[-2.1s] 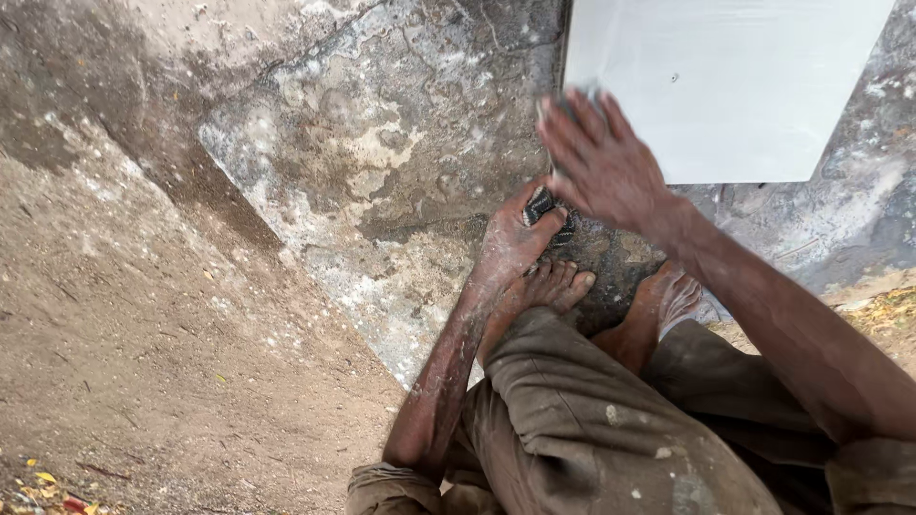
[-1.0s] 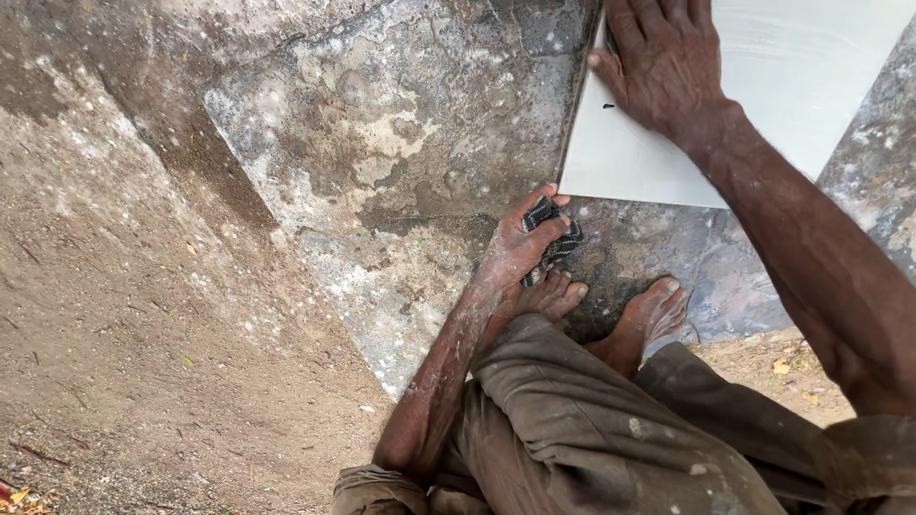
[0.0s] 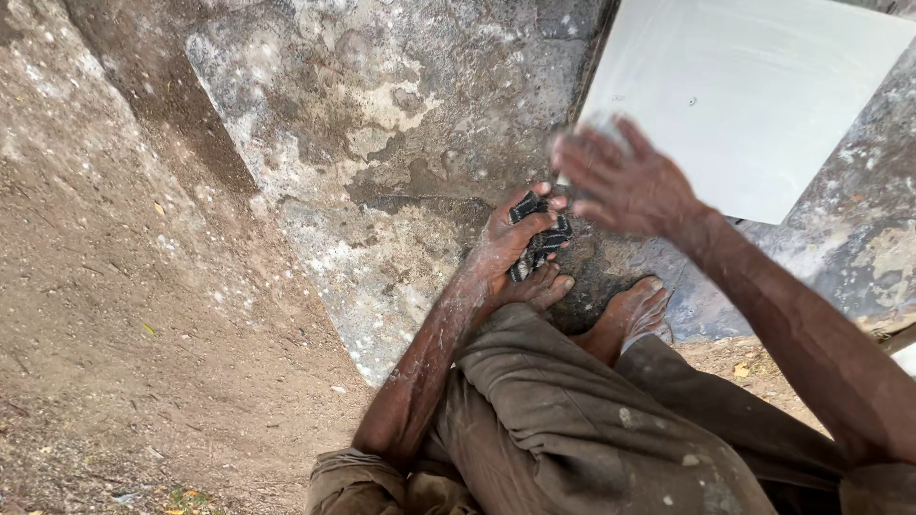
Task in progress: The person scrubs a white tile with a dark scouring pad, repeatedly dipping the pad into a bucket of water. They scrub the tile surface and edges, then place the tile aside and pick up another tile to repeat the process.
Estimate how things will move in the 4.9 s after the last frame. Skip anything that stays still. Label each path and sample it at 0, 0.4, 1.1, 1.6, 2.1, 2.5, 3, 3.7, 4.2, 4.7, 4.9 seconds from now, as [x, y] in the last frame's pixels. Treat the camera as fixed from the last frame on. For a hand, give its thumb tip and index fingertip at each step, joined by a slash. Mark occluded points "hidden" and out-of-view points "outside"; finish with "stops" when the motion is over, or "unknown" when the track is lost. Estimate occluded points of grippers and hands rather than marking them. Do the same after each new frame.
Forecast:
dark scouring pad: [595, 146] [577, 167] [648, 85] [682, 176] [736, 160] [757, 184] [822, 84] [772, 51] [629, 21] [762, 63] [736, 42]
black checked cloth: [540, 233] [536, 234] [543, 174] [548, 159] [550, 130] [546, 131] [543, 130] [553, 127] [554, 125] [543, 126] [540, 125]
left hand: [554, 213]/[552, 191] [550, 218]/[545, 187] [559, 177]/[550, 162] [556, 160]/[548, 138] [561, 128]/[552, 106] [557, 130]/[548, 108] [558, 131]/[548, 108] [566, 132]/[556, 106] [568, 132]/[555, 104] [559, 132]/[553, 108] [556, 132]/[549, 108]
right hand: [570, 185]/[556, 116] [565, 206]/[545, 138] [605, 100]/[670, 54] [651, 116]/[745, 93] [725, 96]/[816, 92] [758, 128]/[833, 129] [793, 88]/[858, 71] [705, 37]/outside [623, 33]/outside [750, 57]/[821, 23] [712, 49]/outside

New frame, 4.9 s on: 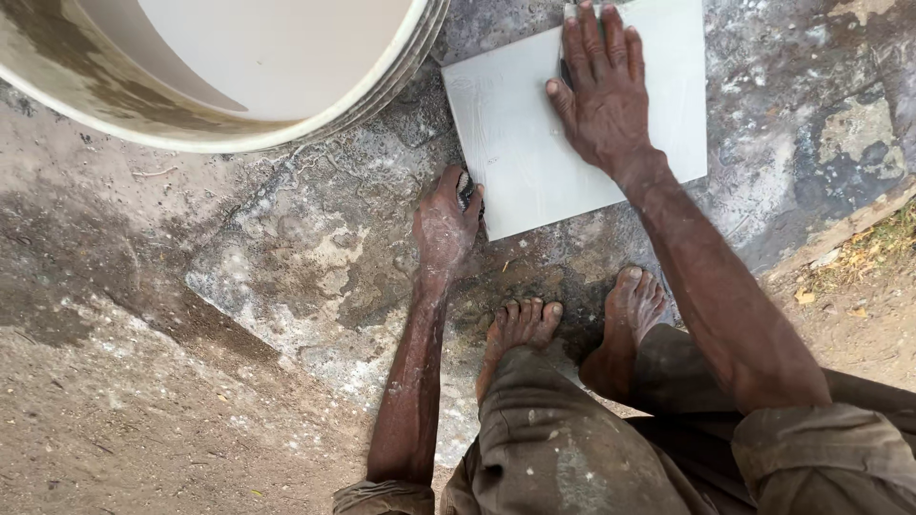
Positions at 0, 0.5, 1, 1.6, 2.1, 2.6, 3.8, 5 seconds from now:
dark scouring pad: [575, 51] [569, 49] [653, 7] [668, 96] [663, 164] [680, 163] [512, 213] [487, 94]
black checked cloth: [465, 189] [473, 184] [471, 182] [461, 182] [460, 180] [456, 179] [483, 151] [519, 258]
left hand: [481, 187]/[466, 173] [486, 184]/[468, 170] [485, 179]/[469, 163] [473, 172]/[460, 158] [475, 169]/[463, 156] [470, 173]/[459, 159] [499, 159]/[482, 131] [522, 241]/[503, 212]
right hand: [558, 69]/[585, 0] [526, 60]/outside outside [644, 78]/[700, 49] [634, 154]/[701, 135] [652, 151]/[724, 132] [529, 262]/[497, 224] [487, 138]/[468, 87]

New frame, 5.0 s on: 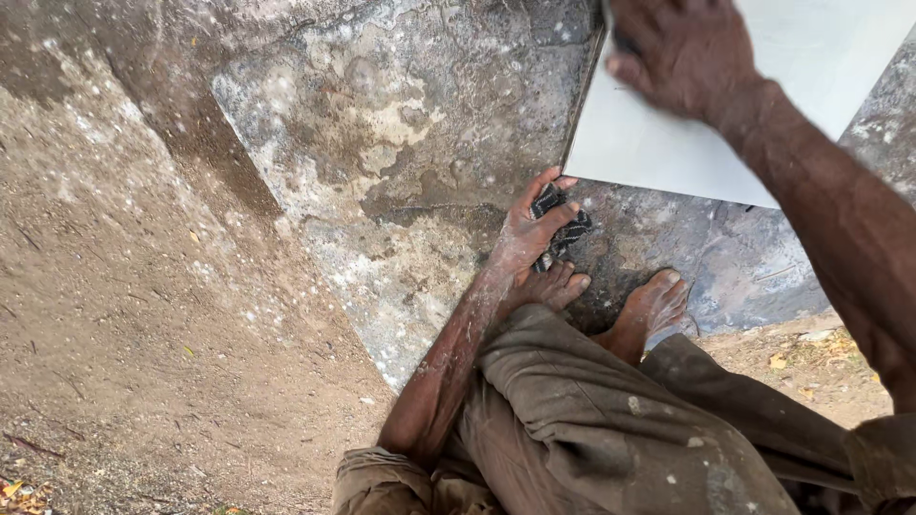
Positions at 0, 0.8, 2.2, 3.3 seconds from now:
dark scouring pad: [624, 31] [702, 202] [599, 131] [503, 13]
black checked cloth: [560, 223] [511, 217] [624, 180] [747, 130]
white tile: [737, 79] [737, 79] [737, 79] [676, 64]
left hand: [573, 206]/[563, 171] [525, 202]/[523, 181] [556, 101]/[588, 109] [481, 24]/[490, 9]
right hand: [603, 79]/[602, 17] [669, 255]/[678, 201] [616, 163]/[633, 112] [740, 129]/[764, 105]

